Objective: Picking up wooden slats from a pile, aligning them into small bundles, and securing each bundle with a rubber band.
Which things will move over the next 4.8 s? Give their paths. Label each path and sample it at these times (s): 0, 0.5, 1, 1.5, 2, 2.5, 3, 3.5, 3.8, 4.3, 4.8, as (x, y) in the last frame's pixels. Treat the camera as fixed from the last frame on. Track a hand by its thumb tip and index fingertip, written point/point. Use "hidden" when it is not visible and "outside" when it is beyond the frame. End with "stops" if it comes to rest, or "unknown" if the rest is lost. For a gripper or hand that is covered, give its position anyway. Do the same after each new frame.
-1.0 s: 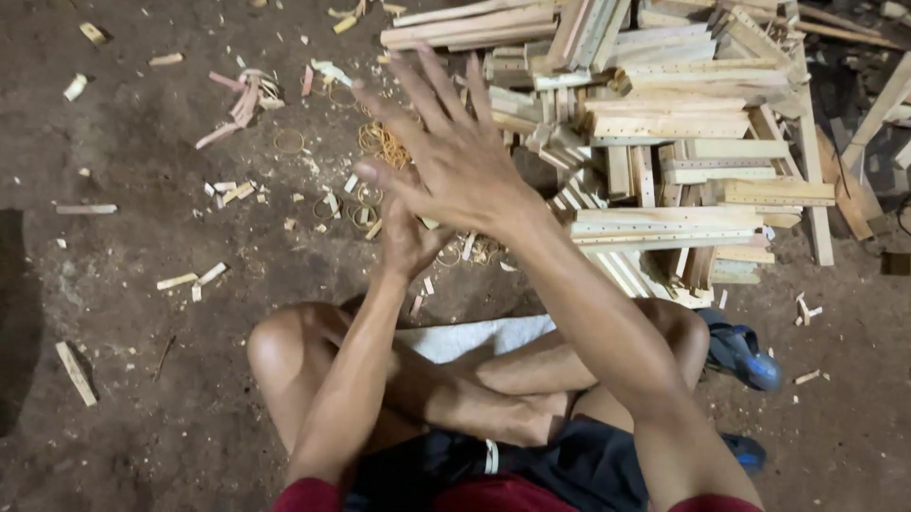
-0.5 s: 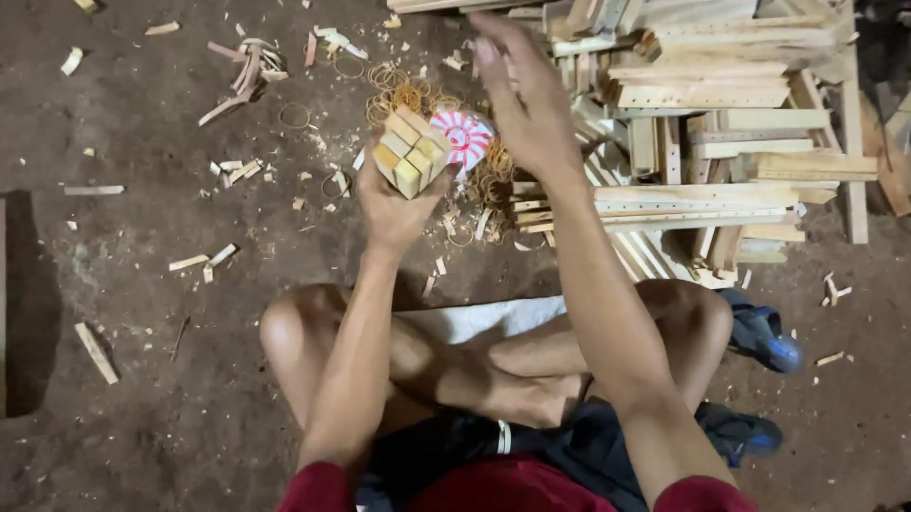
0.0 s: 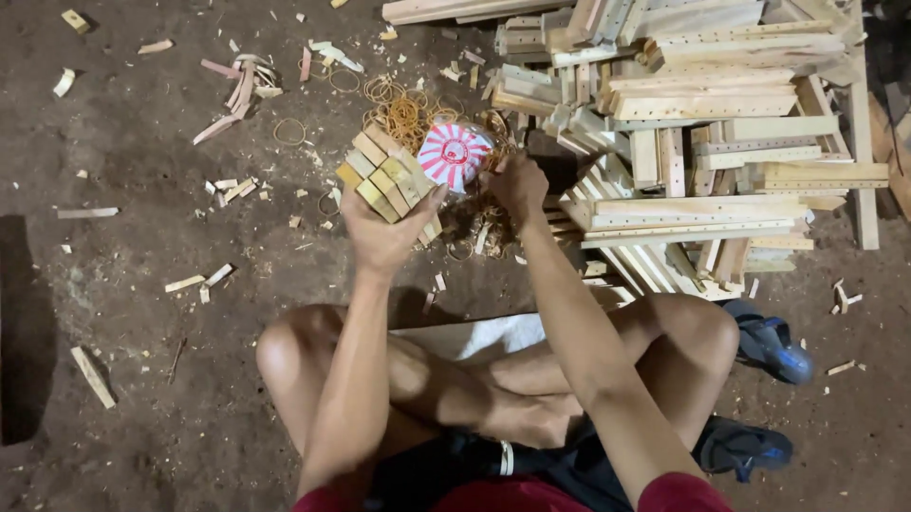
bundle of wooden slats: (389, 181) (395, 181) (462, 209) (445, 211) (466, 215) (463, 208) (449, 194) (421, 185) (440, 184) (459, 194) (450, 224)
tan rubber band: hidden hidden hidden hidden hidden (490, 218) (475, 203) (470, 210) (472, 197) (491, 204) hidden
left hand: (437, 199)/(392, 158) (445, 197)/(404, 154) (490, 253)/(485, 185) (475, 254)/(458, 213) (483, 268)/(484, 202) (479, 241)/(468, 190) (472, 233)/(452, 178) (465, 202)/(430, 157) (478, 215)/(442, 164) (458, 206)/(443, 171) (442, 221)/(474, 178)
right hand: (482, 175)/(497, 181) (497, 166)/(493, 164) (501, 195)/(500, 193) (521, 196)/(516, 200) (541, 202)/(534, 208) (483, 254)/(478, 182) (461, 236)/(478, 175) (553, 239)/(533, 241) (525, 220)/(545, 170) (463, 230)/(497, 161) (489, 235)/(486, 174)

